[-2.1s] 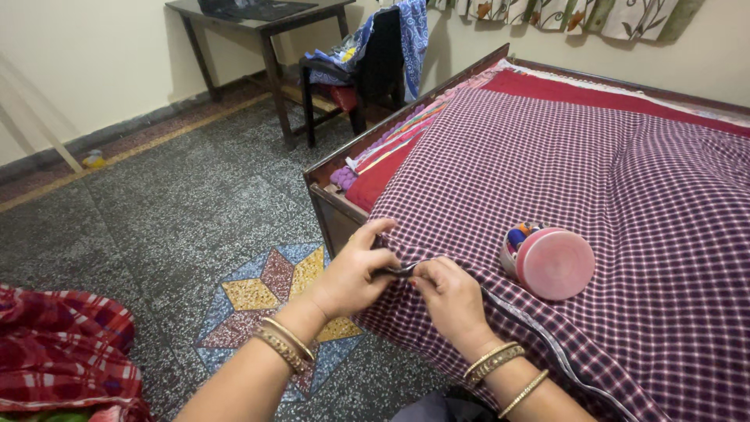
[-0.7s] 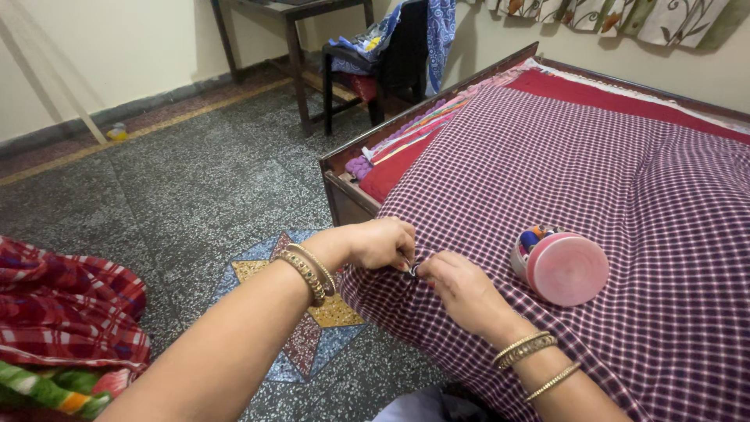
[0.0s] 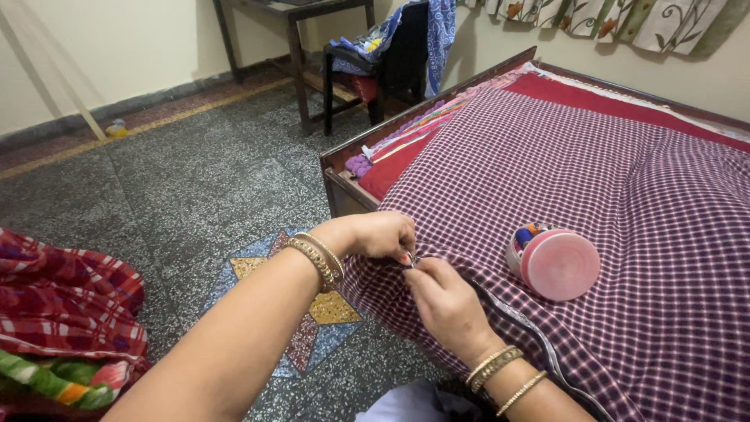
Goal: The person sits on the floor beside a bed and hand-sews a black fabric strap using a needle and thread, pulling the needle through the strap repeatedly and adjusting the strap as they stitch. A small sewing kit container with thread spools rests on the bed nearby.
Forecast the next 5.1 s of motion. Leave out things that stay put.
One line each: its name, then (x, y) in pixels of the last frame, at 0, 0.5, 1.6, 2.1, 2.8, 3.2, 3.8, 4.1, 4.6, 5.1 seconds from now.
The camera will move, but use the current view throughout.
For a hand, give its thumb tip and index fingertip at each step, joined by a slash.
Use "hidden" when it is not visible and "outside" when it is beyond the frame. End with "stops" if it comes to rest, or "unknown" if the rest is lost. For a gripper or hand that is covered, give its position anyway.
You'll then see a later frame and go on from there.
purple checked cloth cover with black strap edging: (574, 217) (576, 217) (578, 214) (586, 220) (587, 218) (589, 217) (584, 217) (586, 217) (584, 217) (580, 214)
sewing needle with thread: (409, 267) (403, 252) (639, 223) (435, 257) (424, 261) (421, 262) (418, 262) (437, 262) hidden hidden
left hand: (406, 265)/(408, 258) (402, 259)/(408, 255) (404, 254)/(405, 248) (404, 257)/(403, 251) (405, 258)/(407, 251) (404, 257)/(404, 250) (404, 258)/(406, 251) (408, 256)/(409, 250) (408, 261)/(408, 252) (354, 248)/(364, 220)
right hand: (415, 283)/(411, 271) (395, 280)/(393, 272) (622, 223)/(633, 221) (448, 261)/(438, 256) (431, 270)/(430, 267) (547, 249)/(546, 246) (419, 280)/(424, 268) (439, 274)/(441, 270) (421, 287)/(437, 261) (432, 284)/(446, 265)

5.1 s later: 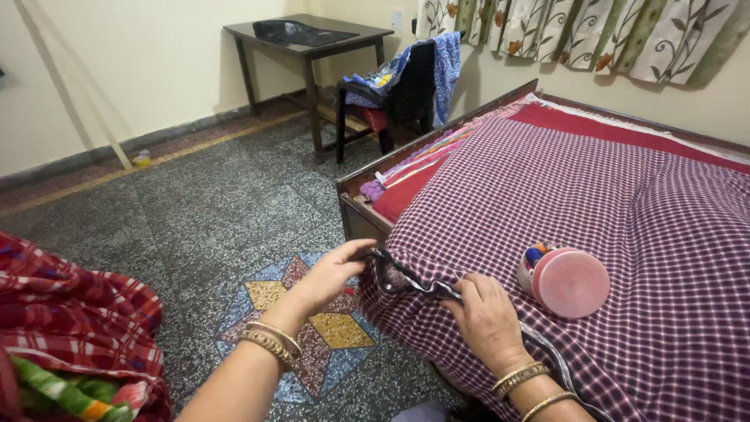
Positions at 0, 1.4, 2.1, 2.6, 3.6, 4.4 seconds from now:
purple checked cloth cover with black strap edging: (586, 234) (718, 313) (675, 279) (679, 285) (697, 277) (704, 300)
left hand: (369, 268)/(378, 242) (558, 421)/(551, 377) (508, 289)/(507, 269) (548, 302)/(545, 276) (545, 179)/(537, 182) (552, 177)/(549, 172)
right hand: (445, 304)/(459, 285) (648, 407)/(665, 394) (617, 334)/(628, 331) (608, 331)/(620, 328) (625, 295)/(626, 289) (563, 250)/(599, 230)

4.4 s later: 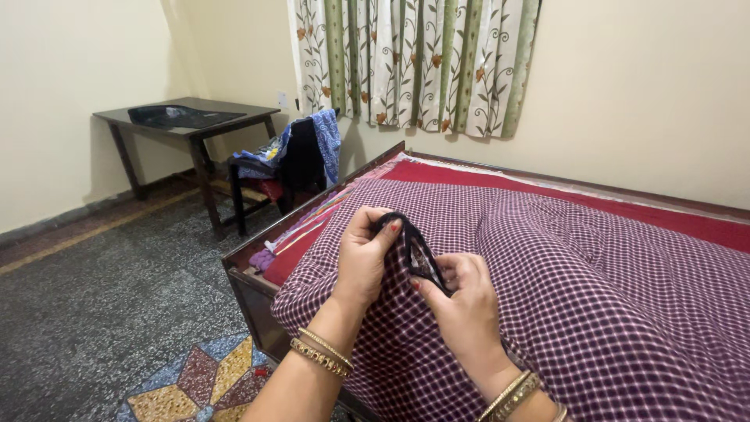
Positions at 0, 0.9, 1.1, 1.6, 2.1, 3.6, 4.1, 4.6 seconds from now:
purple checked cloth cover with black strap edging: (516, 299) (515, 292) (514, 286) (530, 266) (525, 283) (524, 289) (471, 286) (523, 312)
sewing needle with thread: hidden hidden hidden hidden hidden (432, 262) (510, 246) outside
left hand: (397, 222)/(394, 219) (399, 219)/(395, 217) (398, 223)/(393, 218) (403, 215)/(398, 203) (425, 279)/(424, 244) (414, 240)/(411, 238) (412, 240)/(407, 242) (411, 232)/(405, 234)
right hand: (416, 282)/(438, 259) (420, 272)/(435, 254) (428, 275)/(437, 264) (458, 265)/(465, 256) (446, 272)/(445, 267) (439, 267)/(429, 265) (520, 251)/(509, 249) (493, 420)/outside

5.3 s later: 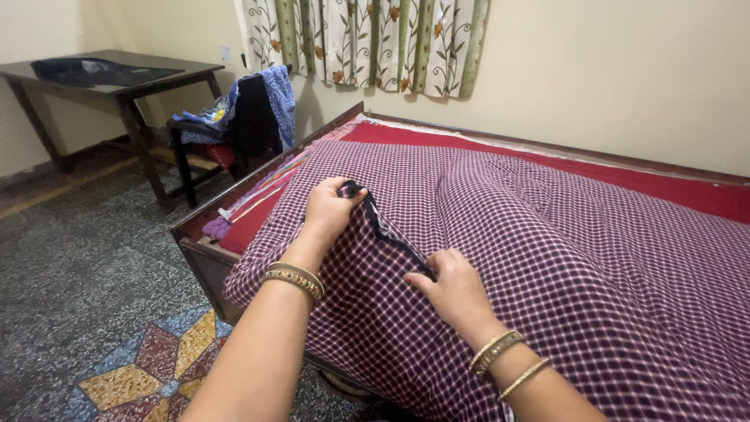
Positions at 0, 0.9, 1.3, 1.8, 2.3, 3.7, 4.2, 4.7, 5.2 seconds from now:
purple checked cloth cover with black strap edging: (492, 270) (465, 266) (468, 248) (463, 252) (461, 251) (460, 256) stops
sewing needle with thread: hidden (455, 241) (394, 296) hidden hidden (375, 243) (375, 259) (371, 259) (368, 257)
left hand: (366, 194)/(359, 197) (370, 198)/(362, 197) (370, 199)/(364, 199) (362, 205)/(361, 200) (363, 210)/(362, 203) (365, 250)/(367, 236) (366, 241)/(370, 227) (363, 242)/(361, 232) (356, 254)/(354, 240)
right hand: (415, 276)/(433, 269) (460, 245)/(454, 241) (399, 293)/(392, 294) (381, 245)/(394, 225) (376, 245)/(384, 234) (390, 245)/(387, 239) (383, 268)/(376, 263) (378, 270)/(372, 263) (375, 268)/(369, 260)

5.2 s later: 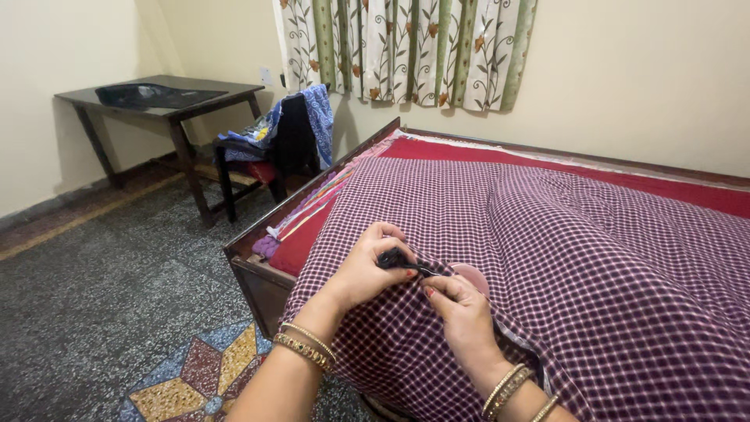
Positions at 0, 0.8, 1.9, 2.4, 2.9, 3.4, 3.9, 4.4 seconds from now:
purple checked cloth cover with black strap edging: (521, 287) (525, 283) (523, 272) (523, 270) (524, 273) (528, 273) stops
sewing needle with thread: (422, 280) (415, 276) (409, 280) (410, 278) (410, 282) (398, 275) hidden hidden
left hand: (412, 277)/(410, 263) (399, 271)/(404, 259) (388, 275)/(398, 262) (393, 273)/(402, 261) (391, 278)/(400, 265) stops
right hand: (430, 292)/(423, 283) (420, 284)/(419, 276) (420, 284)/(412, 280) (419, 286)/(412, 280) (417, 286)/(421, 265) (403, 290)/(402, 277) (405, 291)/(397, 276) (399, 287)/(398, 277)

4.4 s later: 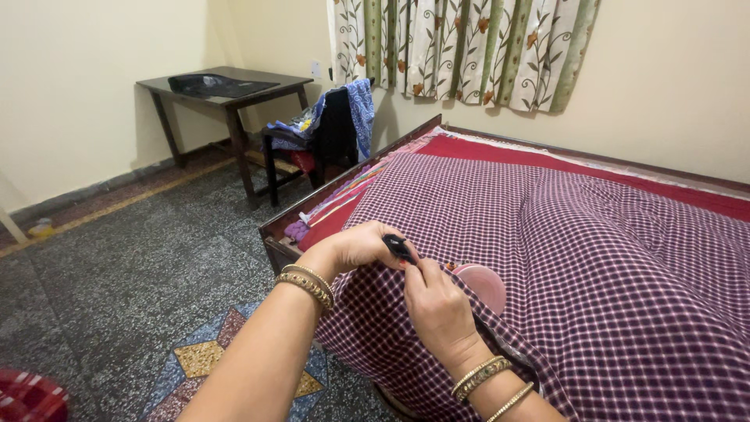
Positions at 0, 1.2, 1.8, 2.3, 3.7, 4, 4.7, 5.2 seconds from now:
purple checked cloth cover with black strap edging: (548, 284) (549, 283) (542, 273) (550, 280) (532, 280) stops
sewing needle with thread: hidden (449, 277) (422, 268) (391, 385) (406, 286) (400, 281) stops
left hand: (400, 270)/(414, 260) (419, 248)/(422, 242) (418, 254)/(422, 247) (418, 252)/(423, 242) (389, 265)/(391, 256) (389, 267)/(392, 258) (389, 272)/(392, 268) (385, 283)/(390, 275)
right hand: (411, 280)/(411, 271) (450, 283)/(445, 275) (421, 273)/(427, 273) (396, 391)/(399, 385) (416, 292)/(408, 288) (408, 288)/(402, 284) stops

